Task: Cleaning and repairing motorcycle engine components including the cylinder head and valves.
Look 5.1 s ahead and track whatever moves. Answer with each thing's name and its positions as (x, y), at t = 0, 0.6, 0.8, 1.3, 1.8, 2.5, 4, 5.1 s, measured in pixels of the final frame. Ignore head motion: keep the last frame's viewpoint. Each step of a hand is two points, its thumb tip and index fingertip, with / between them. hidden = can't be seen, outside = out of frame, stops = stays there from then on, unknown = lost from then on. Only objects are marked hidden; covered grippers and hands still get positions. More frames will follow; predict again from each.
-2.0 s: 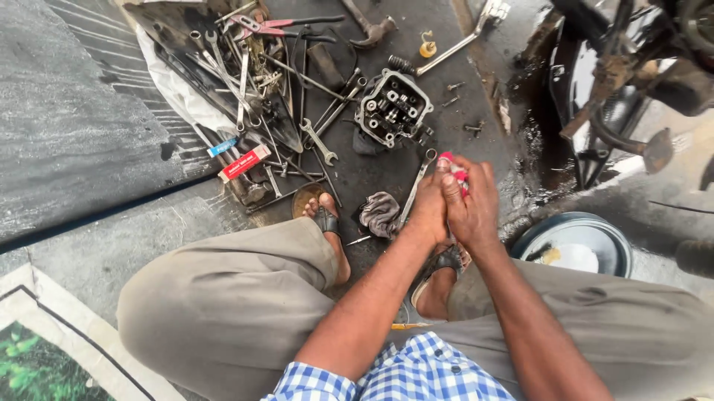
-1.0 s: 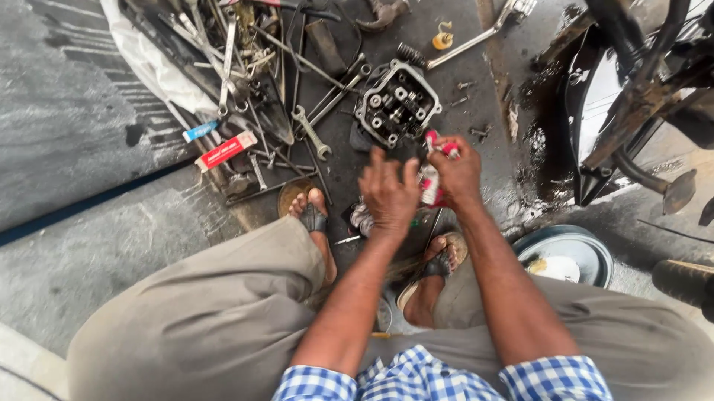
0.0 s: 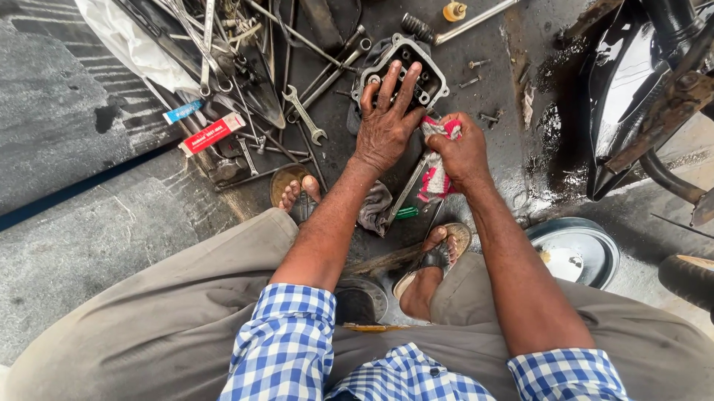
red and white rag: (437, 158) (435, 154) (434, 153) (429, 148) (416, 142) (414, 134) (418, 121) (418, 123)
left hand: (418, 115)/(421, 113) (416, 115)/(417, 114) (416, 116)/(417, 114) (398, 71)/(384, 45) (402, 59)/(378, 46) (402, 54)/(376, 34) (401, 50)/(379, 30) (403, 55)/(381, 36)
right hand: (431, 140)/(438, 130) (425, 139)/(433, 129) (423, 139)/(431, 126) (422, 135)/(428, 124) (412, 131)/(419, 120) (410, 124)/(417, 113) (415, 119)/(421, 108) (417, 125)/(421, 115)

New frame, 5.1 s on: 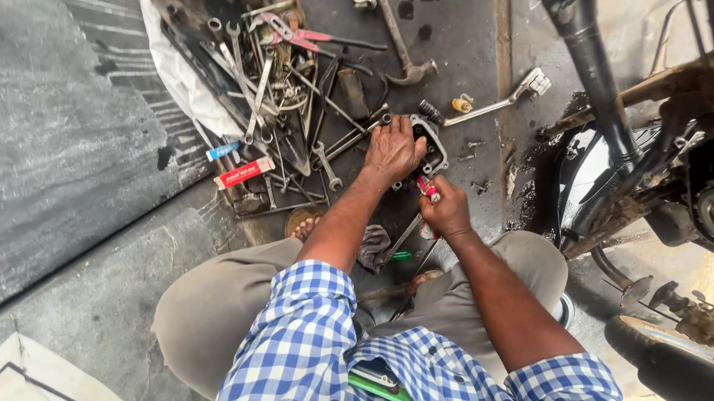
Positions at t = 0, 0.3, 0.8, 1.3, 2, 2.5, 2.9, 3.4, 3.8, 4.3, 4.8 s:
red and white rag: (427, 195) (428, 199) (431, 198) (431, 199) (433, 207) (440, 210) (434, 208) stops
right hand: (426, 196)/(431, 189) (426, 196)/(432, 189) (428, 199)/(435, 194) (428, 199)/(436, 195) (429, 200)/(437, 195) (438, 198)/(448, 185) (430, 191)/(435, 181) (429, 187)/(437, 176) (430, 185)/(436, 179) (436, 190)/(444, 181) (432, 187)/(438, 177)

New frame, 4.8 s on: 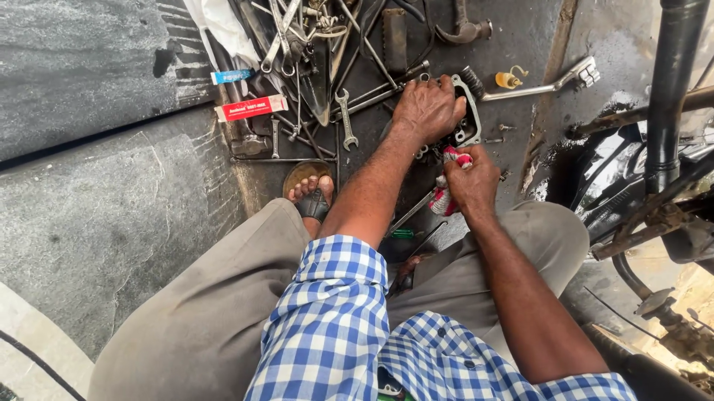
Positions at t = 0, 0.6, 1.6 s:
red and white rag: (448, 182) (451, 181) (447, 166)

